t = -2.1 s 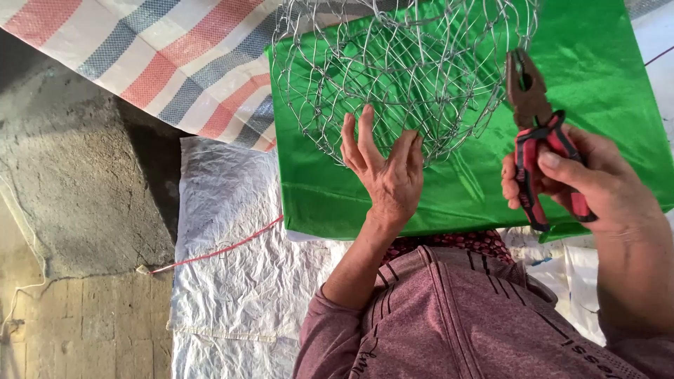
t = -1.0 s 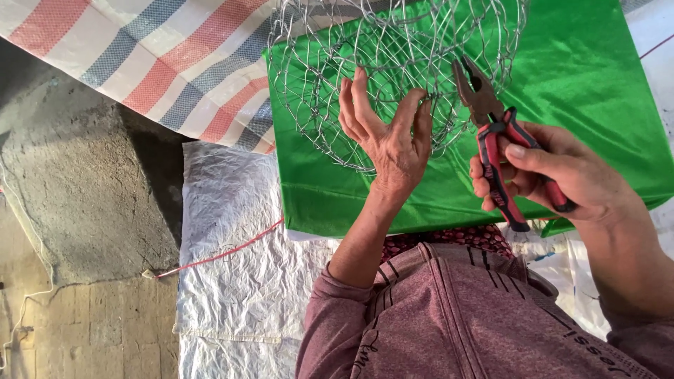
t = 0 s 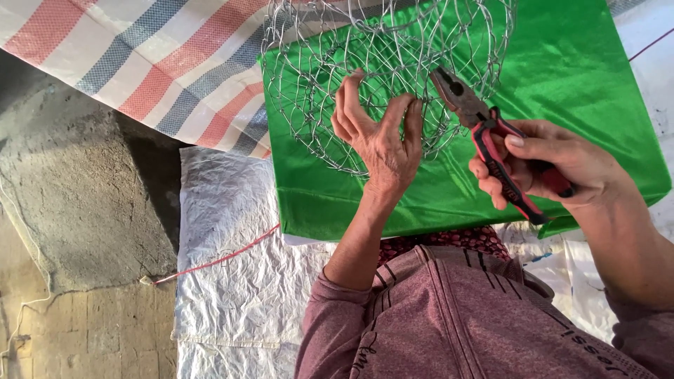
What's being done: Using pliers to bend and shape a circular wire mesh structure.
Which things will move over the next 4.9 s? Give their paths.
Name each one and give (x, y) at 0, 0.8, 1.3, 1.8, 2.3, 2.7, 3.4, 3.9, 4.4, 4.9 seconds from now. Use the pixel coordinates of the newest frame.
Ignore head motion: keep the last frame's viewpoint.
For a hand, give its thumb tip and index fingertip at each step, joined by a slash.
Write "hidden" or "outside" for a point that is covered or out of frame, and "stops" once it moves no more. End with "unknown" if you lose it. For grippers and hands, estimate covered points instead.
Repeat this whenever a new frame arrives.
red and black pliers: (490, 127) (486, 125) (481, 130) (496, 137) (508, 151) (480, 156) (460, 131) (448, 124) (451, 118) (452, 119)
round wire mesh basket: (384, 65) (387, 65) (385, 65) (386, 65) (392, 60) (389, 76) (399, 70) (393, 70) stops
left hand: (420, 99)/(415, 100) (421, 98)/(416, 103) (418, 99)/(412, 105) (421, 101)/(416, 103) (407, 116)/(404, 105) (398, 110)/(393, 101) (398, 84)/(391, 67) (395, 84)/(394, 90) (396, 86)/(395, 93) (388, 88)/(395, 87)
right hand: (512, 147)/(480, 145) (508, 145)/(482, 145) (496, 150)/(478, 142) (513, 161)/(486, 148) (524, 180)/(498, 174) (501, 180)/(464, 166) (483, 154)/(451, 153) (474, 144)/(443, 147) (466, 143)/(442, 131) (481, 134)/(456, 143)

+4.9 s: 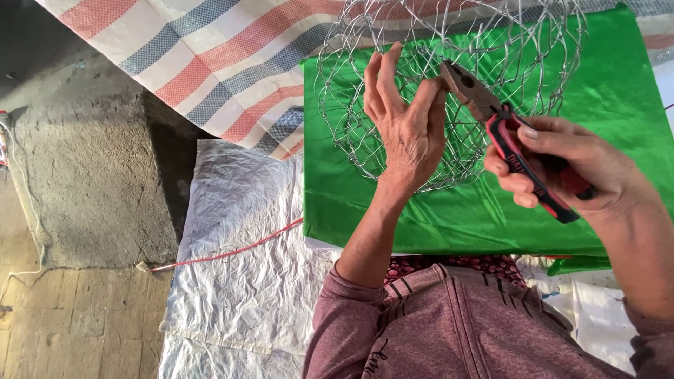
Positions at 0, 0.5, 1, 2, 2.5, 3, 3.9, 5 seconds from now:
red and black pliers: (500, 121) (486, 134) (481, 133) (473, 129) (483, 141) (436, 111) (432, 98) (591, 126)
round wire mesh basket: (447, 77) (449, 77) (445, 76) (445, 78) (449, 76) (451, 74) (451, 71) (435, 66)
left hand: (440, 88)/(446, 89) (443, 86)/(443, 79) (421, 72)/(429, 61) (431, 81)/(426, 78) (401, 69)/(397, 59) (410, 63)/(406, 56) (408, 62)/(409, 56) (395, 164)/(367, 146)
right hand: (527, 137)/(500, 145) (510, 158)/(484, 155) (498, 160)/(471, 156) (492, 159)/(477, 148) (503, 173)/(482, 168) (443, 134)/(428, 129) (434, 127)/(418, 116) (568, 140)/(573, 141)

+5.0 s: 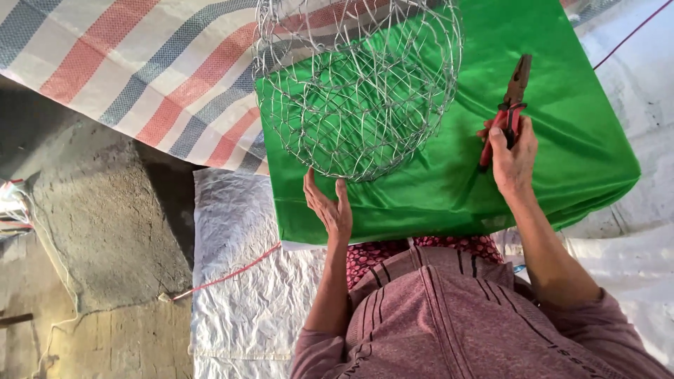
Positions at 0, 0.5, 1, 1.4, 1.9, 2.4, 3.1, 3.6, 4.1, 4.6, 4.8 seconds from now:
red and black pliers: (510, 111) (508, 107) (527, 45) outside (464, 11) (470, 28) (515, 49) (568, 73) (405, 188) (453, 170) (477, 161)
round wire mesh basket: (357, 80) (349, 76) (360, 76) (355, 72) (348, 84) (340, 85) (372, 74) (344, 81) stops
left hand: (341, 180)/(312, 168) (338, 179)/(315, 165) (300, 163)/(257, 154) (315, 134)/(285, 111) (301, 115)/(281, 110) (258, 102)/(232, 89) (264, 50)/(268, 29) (256, 187)/(268, 158) unknown
right hand: (492, 127)/(499, 126) (494, 124)/(498, 123) (499, 64)/(513, 50) outside unknown

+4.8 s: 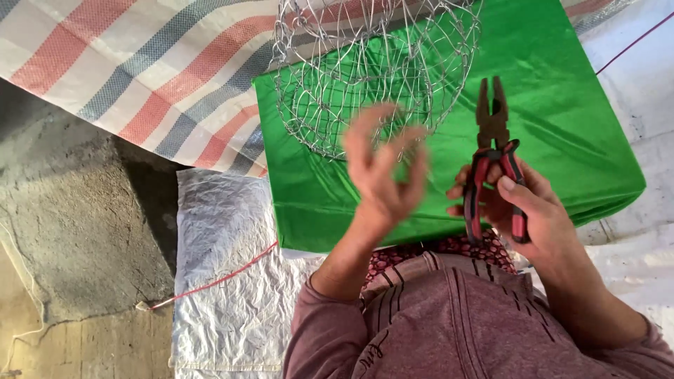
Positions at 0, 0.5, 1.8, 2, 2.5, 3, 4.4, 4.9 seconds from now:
red and black pliers: (494, 155) (464, 159) (456, 138) (458, 140) (469, 133) (450, 160) (447, 128) (447, 121)
round wire mesh basket: (377, 63) (371, 62) (376, 46) (377, 49) (374, 51) (367, 56) (360, 69) (355, 74)
left hand: (428, 144)/(425, 132) (398, 111)/(386, 104) (405, 118)/(393, 100) (404, 119)/(396, 104) (396, 114)/(392, 114) (389, 119)/(385, 111) (389, 121)/(386, 124) (386, 117)/(383, 127)
right hand: (500, 185)/(478, 158) (481, 187)/(452, 173) (454, 170)/(442, 149) (453, 168)/(445, 152) (468, 165)/(461, 155) (468, 182)/(458, 188) (462, 150)/(470, 117) (468, 147)/(464, 129)

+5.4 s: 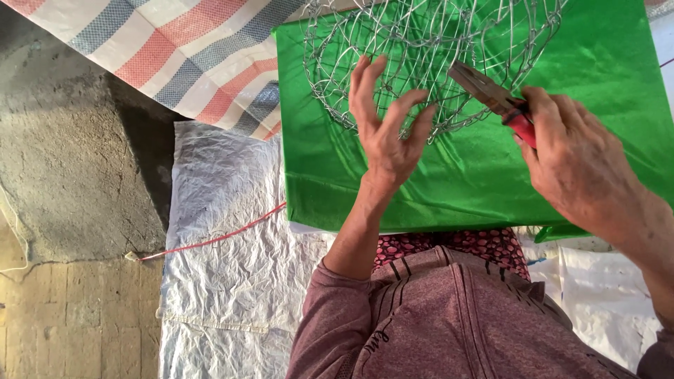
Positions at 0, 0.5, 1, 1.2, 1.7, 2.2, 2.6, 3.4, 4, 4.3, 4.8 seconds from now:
red and black pliers: (511, 109) (471, 168) (485, 175) (506, 166) (480, 182) (479, 183) (487, 177) (522, 163) (518, 152) (515, 151) (509, 148)
round wire mesh basket: (430, 44) (435, 43) (439, 47) (436, 45) (432, 47) (429, 48) (427, 47) (428, 33) (428, 25) stops
left hand: (431, 101)/(425, 91) (421, 105)/(416, 96) (408, 117)/(399, 101) (411, 132)/(404, 123) (417, 130)/(413, 117) (415, 117)/(411, 116) (404, 113)/(404, 115) (444, 108)/(441, 97) (469, 84)/(464, 69) (471, 83)/(461, 75) (472, 79)/(461, 73)
right hand: (522, 132)/(529, 98) (474, 202)/(460, 188) (493, 210)/(482, 186) (514, 207)/(492, 171) (497, 218)/(474, 189) (496, 219)/(478, 193) (501, 214)/(482, 187) (530, 199)/(510, 172) (524, 182)/(502, 155) (520, 183)/(499, 157) (515, 180)/(495, 153)

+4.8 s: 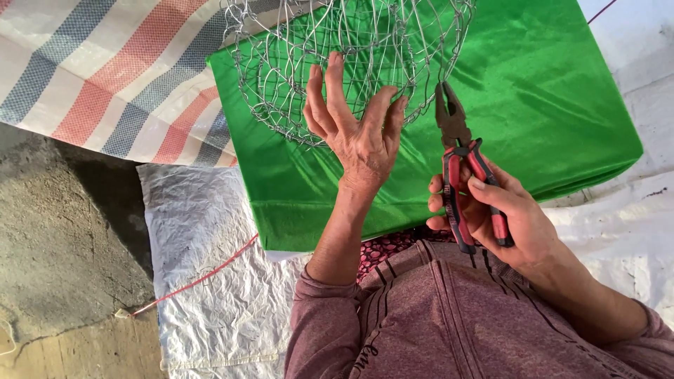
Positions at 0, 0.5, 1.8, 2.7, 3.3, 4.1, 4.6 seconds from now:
red and black pliers: (460, 154) (451, 152) (455, 149) (489, 118) (476, 112) (477, 102) (470, 103)
left hand: (406, 91)/(394, 88) (408, 90)/(396, 89) (412, 89)/(400, 90) (409, 91)/(394, 78) (432, 66)/(421, 42) (410, 64)/(412, 43) (417, 60)/(419, 47)
right hand: (473, 185)/(448, 160) (457, 181)/(436, 161) (455, 177)/(446, 168) (494, 149)/(482, 140) (477, 141)/(464, 123) (477, 132)/(465, 115) (459, 132)/(458, 117)

